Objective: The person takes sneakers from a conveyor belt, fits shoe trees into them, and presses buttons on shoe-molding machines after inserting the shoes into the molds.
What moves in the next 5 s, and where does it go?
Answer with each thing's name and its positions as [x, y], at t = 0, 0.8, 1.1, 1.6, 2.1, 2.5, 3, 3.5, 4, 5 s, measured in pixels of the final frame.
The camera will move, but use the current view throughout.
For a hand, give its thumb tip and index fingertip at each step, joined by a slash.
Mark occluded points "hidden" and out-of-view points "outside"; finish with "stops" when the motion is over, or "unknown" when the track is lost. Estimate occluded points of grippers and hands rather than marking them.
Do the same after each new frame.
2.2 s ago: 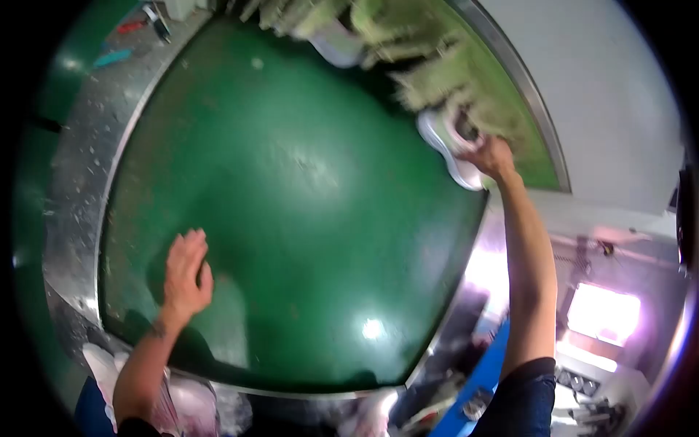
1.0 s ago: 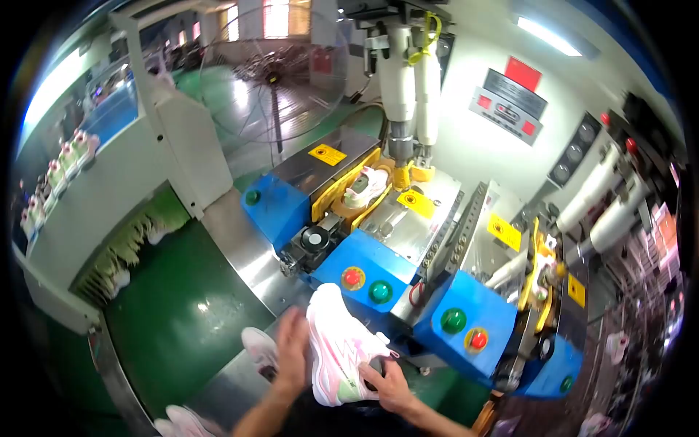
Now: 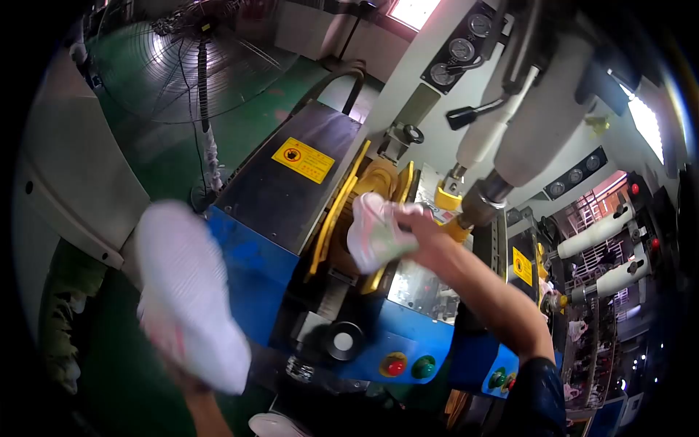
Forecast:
pink and white sneaker: [382, 232] [387, 215] [387, 215] [387, 215] hidden hidden hidden hidden hidden hidden
pink and white sneaker: [188, 300] [225, 428] outside outside outside hidden hidden hidden hidden hidden
pink and white sneaker: [278, 427] [278, 427] [278, 427] [278, 427] outside outside hidden hidden hidden hidden
left hand: [175, 348]/[180, 319] outside/[210, 435] outside outside outside unknown
right hand: [388, 218]/[383, 213] [398, 367]/[413, 334] outside/[442, 403] outside outside outside unknown

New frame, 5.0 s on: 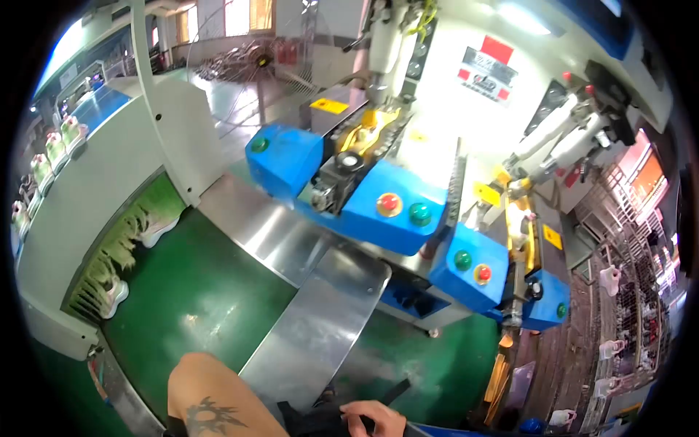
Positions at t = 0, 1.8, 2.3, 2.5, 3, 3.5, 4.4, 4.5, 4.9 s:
pink and white sneaker: [111, 297] [111, 297] [111, 297] [111, 297] [111, 297] [111, 297] [207, 301] [276, 299] [313, 212]

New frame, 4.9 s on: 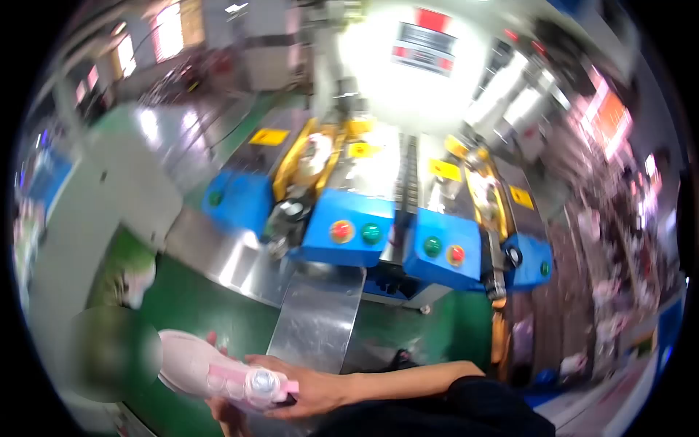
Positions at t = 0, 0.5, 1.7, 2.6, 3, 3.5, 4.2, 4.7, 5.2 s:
pink and white sneaker: [224, 374] [524, 253] [477, 185] [496, 175] stops
pink and white sneaker: [484, 197] [484, 197] [400, 340] [383, 316] [381, 324] [357, 304] [350, 300] stops
pink and white sneaker: [138, 284] [138, 284] [138, 284] [138, 284] [138, 284] [138, 284] [205, 248] [312, 321] [401, 247]
left hand: [218, 384]/[216, 342] [507, 241]/[487, 223] [409, 326]/[387, 326] [379, 314]/[377, 318] [388, 329]/[363, 336] [370, 315]/[345, 313] [238, 376]/[226, 373] [276, 321]/[295, 323] [433, 237]/[410, 222]
right hand: [271, 411]/[246, 368] [542, 264]/[536, 251] [476, 182]/[483, 178] [409, 231]/[409, 211] [421, 302]/[415, 297] [394, 285]/[391, 285] [207, 251]/[197, 239] [335, 309]/[307, 292] [444, 245]/[429, 230]

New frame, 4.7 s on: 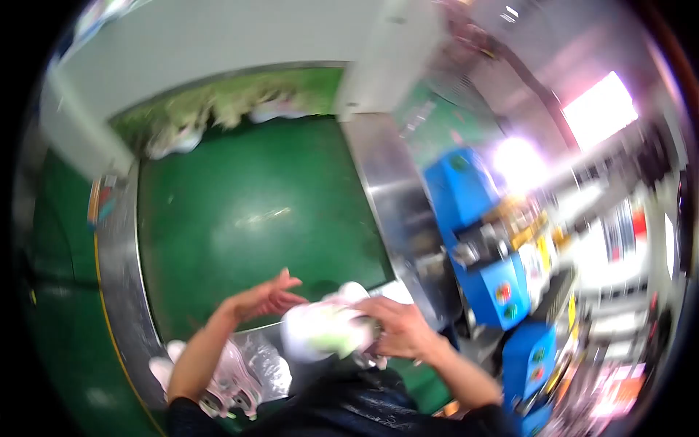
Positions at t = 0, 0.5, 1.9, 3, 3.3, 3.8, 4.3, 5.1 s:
pink and white sneaker: [542, 227] [542, 227] [411, 187] [533, 358] [451, 390] [365, 360] outside outside
pink and white sneaker: [352, 293] [352, 293] [352, 293] [352, 293] [352, 293] [360, 315] outside hidden
pink and white sneaker: [328, 330] [545, 363] [517, 209] [546, 226] stops
left hand: [288, 281]/[300, 290] [490, 369]/[485, 331] [385, 190]/[375, 189] [508, 392]/[488, 357] [450, 380]/[449, 368] [321, 324]/[328, 317] outside outside
right hand: [361, 343]/[355, 305] [486, 377]/[488, 351] [516, 201]/[524, 206] [526, 360]/[496, 346] [432, 369]/[409, 369] [361, 323]/[366, 319] outside outside

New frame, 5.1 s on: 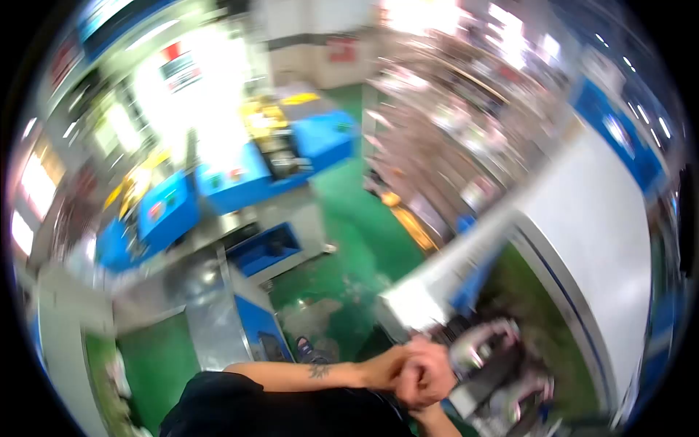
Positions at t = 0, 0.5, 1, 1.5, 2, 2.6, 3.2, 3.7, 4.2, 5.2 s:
pink and white sneaker: hidden hidden hidden hidden [262, 129] [262, 129] [252, 123] [199, 293] [210, 289] [164, 342]
pink and white sneaker: hidden outside outside [183, 396] [116, 325] [301, 140] [301, 135] [241, 123] [241, 124] [177, 114]
left hand: [423, 377]/[436, 356] [172, 422]/[167, 424] outside outside [136, 354]/[134, 335] [258, 147]/[241, 149] [247, 127]/[244, 130] [193, 285]/[200, 294] [196, 295]/[204, 301] [176, 342]/[164, 355]
right hand: [414, 360]/[416, 353] [173, 388]/[174, 385] outside [196, 384]/[205, 371] [155, 350]/[139, 330] [333, 168]/[333, 156] [327, 162]/[331, 155] [254, 139]/[260, 133] [257, 140]/[266, 130] [157, 328]/[154, 327]

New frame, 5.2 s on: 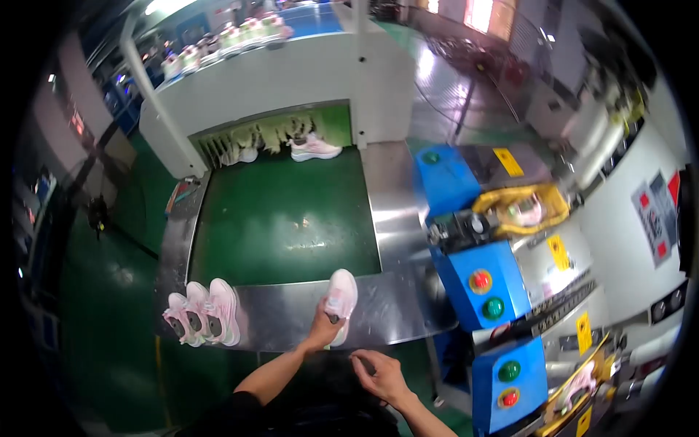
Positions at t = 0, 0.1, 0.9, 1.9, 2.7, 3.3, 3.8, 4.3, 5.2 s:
pink and white sneaker: [340, 306] [346, 299] [332, 308] [332, 308] [332, 308] [332, 308] [332, 308] [332, 308] [326, 367]
pink and white sneaker: [522, 212] [522, 212] [522, 212] [522, 212] [532, 198] [345, 193] [379, 253] [454, 387] [217, 309]
pink and white sneaker: [316, 147] [316, 147] [304, 157] [376, 287] [502, 295] [521, 227] [530, 227] [530, 227] hidden
left hand: [344, 326]/[324, 303] [353, 319]/[333, 294] [223, 240]/[221, 231] [353, 294]/[375, 278] [527, 192]/[529, 191] [329, 192]/[335, 202] unknown
right hand: [355, 368]/[356, 360] [359, 344]/[360, 338] [302, 157]/[303, 143] [349, 339]/[383, 310] [508, 297]/[506, 304] [522, 205]/[536, 213] [495, 278]/[524, 255] [443, 410]/[426, 378] [327, 365]/[350, 367]

